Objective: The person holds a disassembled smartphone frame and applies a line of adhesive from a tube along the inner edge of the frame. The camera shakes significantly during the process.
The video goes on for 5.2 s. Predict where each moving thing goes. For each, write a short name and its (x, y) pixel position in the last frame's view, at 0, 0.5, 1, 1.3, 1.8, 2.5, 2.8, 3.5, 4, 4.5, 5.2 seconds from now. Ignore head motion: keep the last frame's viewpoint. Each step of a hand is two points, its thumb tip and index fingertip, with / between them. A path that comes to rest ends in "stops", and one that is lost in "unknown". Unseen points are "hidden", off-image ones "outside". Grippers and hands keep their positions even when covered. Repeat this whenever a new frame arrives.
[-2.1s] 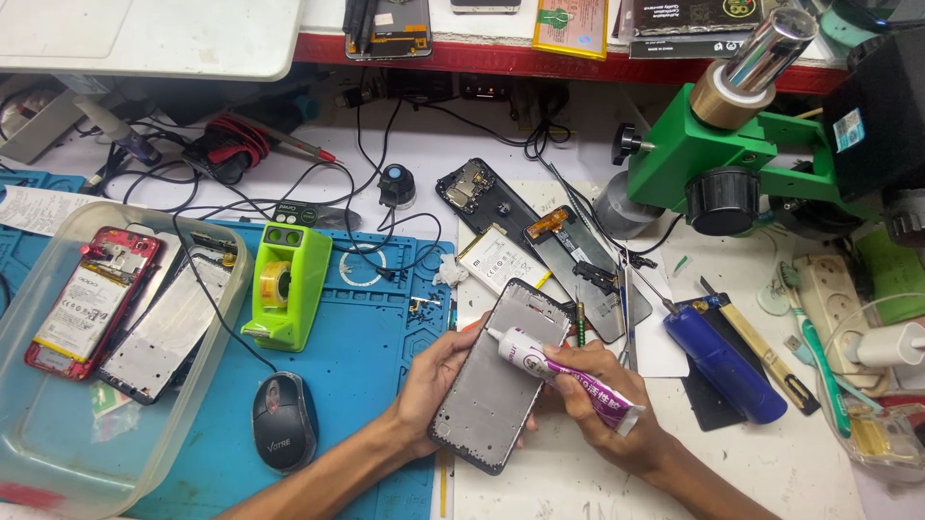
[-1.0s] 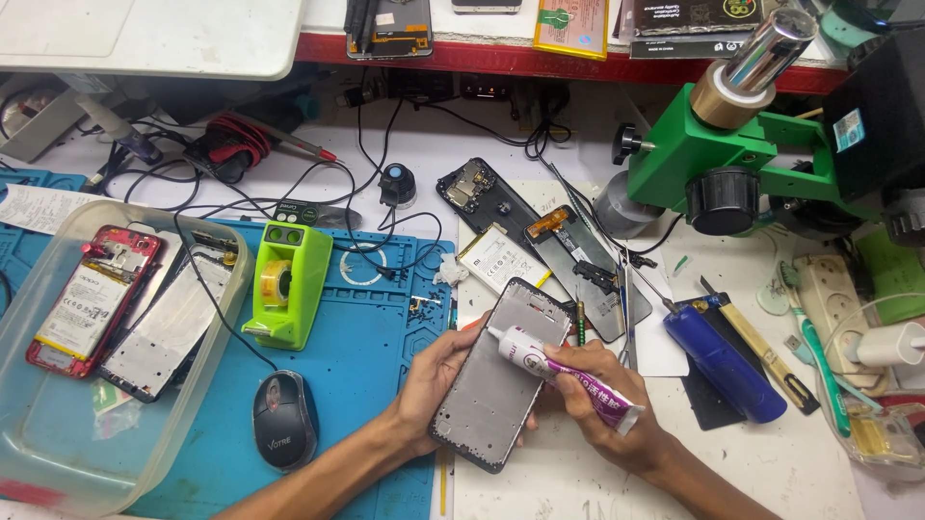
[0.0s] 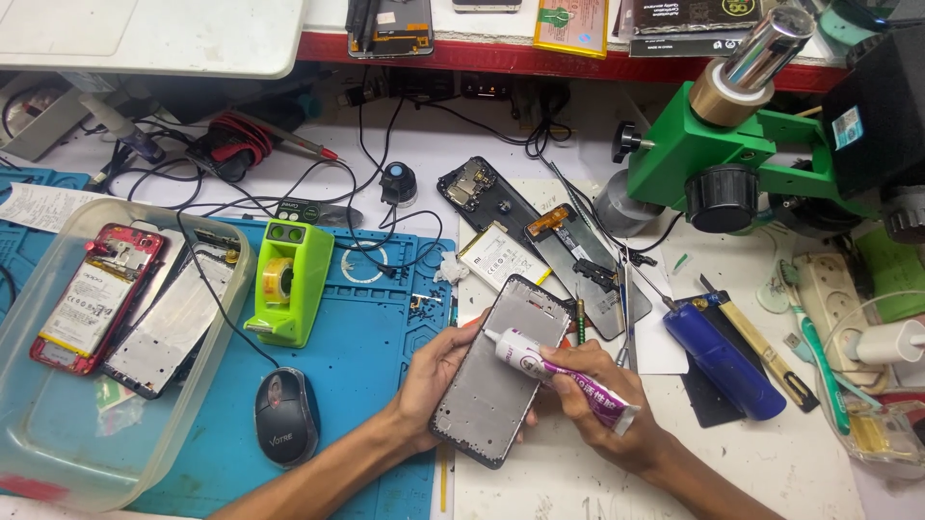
left hand: (476, 325)/(531, 330) (471, 330)/(536, 358) (479, 328)/(532, 319) (477, 329)/(530, 320) (478, 328)/(532, 329) (478, 329)/(534, 333) (476, 328)/(526, 313) (479, 329)/(530, 314) (478, 328)/(531, 335) (476, 329)/(527, 357) (474, 330)/(527, 349)

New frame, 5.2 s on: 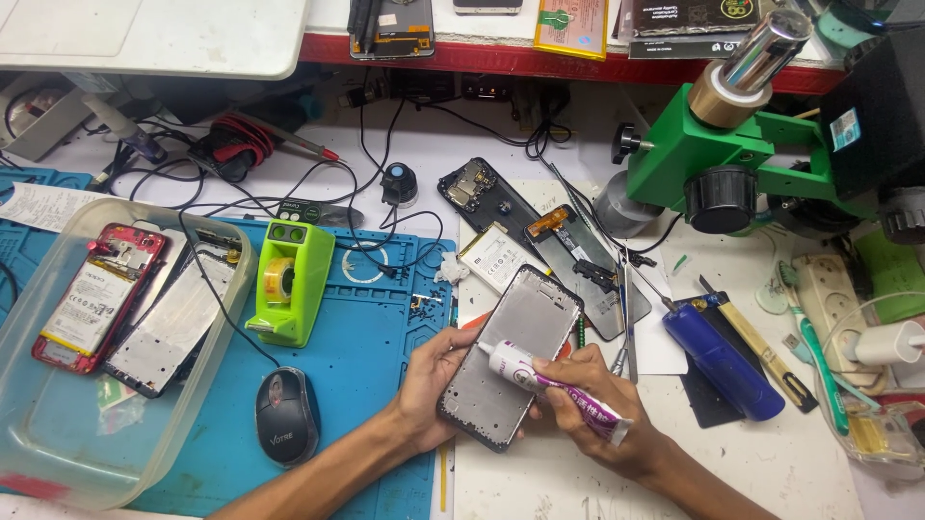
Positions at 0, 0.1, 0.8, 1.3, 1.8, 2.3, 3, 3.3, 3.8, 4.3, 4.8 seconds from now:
smartphone frame with gray metal plate: (510, 358) (509, 358) (510, 357) (510, 357) (511, 357) (510, 356) (517, 342) stops
left hand: (474, 329)/(527, 349) (474, 328)/(527, 350) (476, 329)/(526, 346) (475, 330)/(526, 351) (474, 326)/(520, 315) (477, 327)/(533, 342) (478, 324)/(530, 336) (476, 325)/(529, 339) (476, 327)/(528, 342) (477, 325)/(530, 344) (477, 327)/(523, 338)

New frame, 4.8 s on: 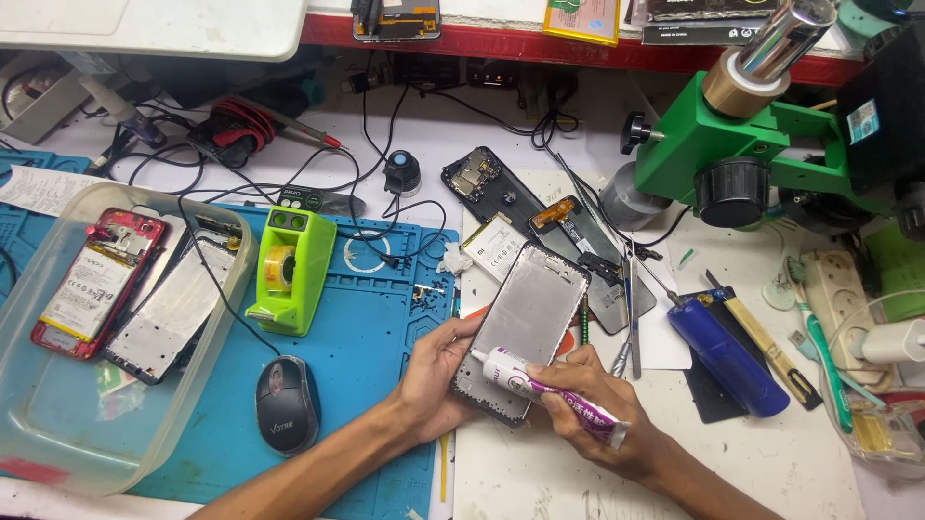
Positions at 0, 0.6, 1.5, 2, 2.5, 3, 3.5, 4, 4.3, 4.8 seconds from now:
purple and white adhesive tube: (555, 394) (557, 390) (550, 402) (549, 404) (551, 403) (548, 406) (548, 407) (544, 411) stops
right hand: (549, 404)/(536, 372) (550, 400)/(539, 368) (543, 410)/(531, 379) (541, 411)/(528, 383) (544, 410)/(532, 379) (540, 414)/(527, 384) (541, 414)/(526, 384) (535, 419)/(521, 390) (536, 417)/(521, 390) (533, 423)/(518, 398)

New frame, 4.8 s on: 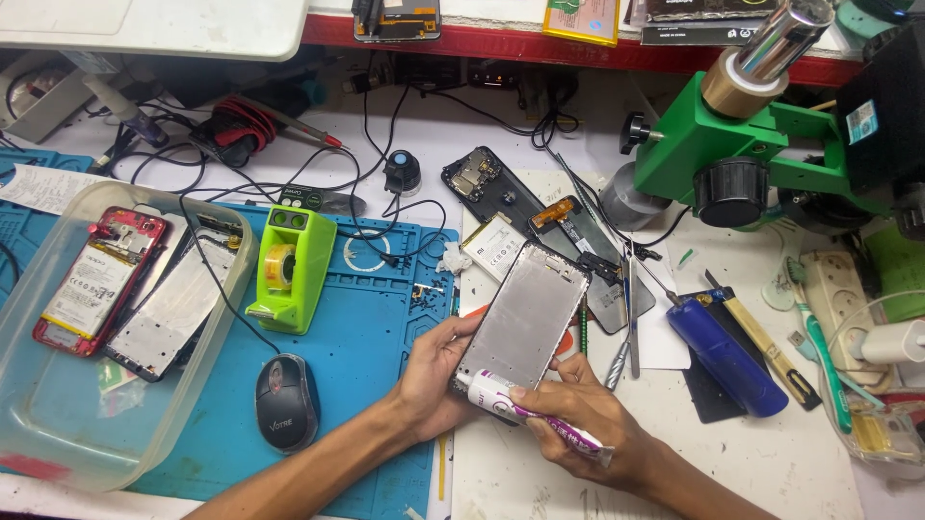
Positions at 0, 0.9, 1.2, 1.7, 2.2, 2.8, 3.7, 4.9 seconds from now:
smartphone frame with gray metal plate: (520, 334) (520, 335) (526, 338) (541, 345) (542, 358) stops
purple and white adhesive tube: (539, 416) (636, 362) (681, 329) (653, 325) (579, 356) (573, 361) stops
left hand: (478, 318)/(524, 339) (483, 315)/(545, 315) (494, 316)/(540, 290) (516, 383)/(519, 397) (480, 302)/(548, 297) stops
right hand: (531, 422)/(517, 397) (621, 365)/(594, 374) (683, 320)/(679, 301) (651, 326)/(647, 299) (572, 363)/(574, 335) (566, 368)/(569, 342) (564, 371)/(566, 345) (563, 374)/(563, 349)

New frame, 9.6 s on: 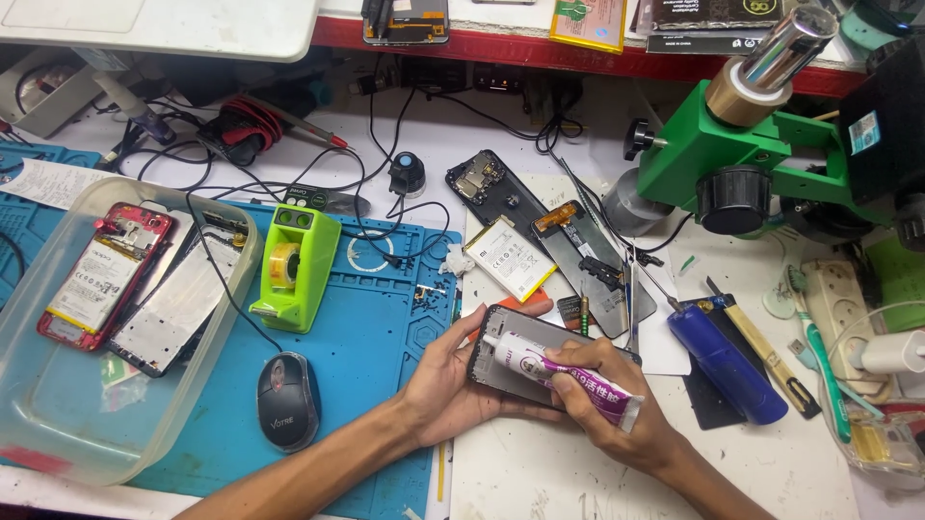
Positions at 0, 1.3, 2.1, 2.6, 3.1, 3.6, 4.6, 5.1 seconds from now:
purple and white adhesive tube: (567, 378) (565, 381) (565, 383) (564, 385) (564, 388) (563, 391) (560, 399) (558, 400)
right hand: (561, 385)/(553, 358) (559, 386)/(550, 365) (558, 387)/(547, 366) (557, 390)/(548, 369) (555, 394)/(549, 374) (557, 395)/(546, 370) (552, 404)/(543, 383) (552, 404)/(542, 383)

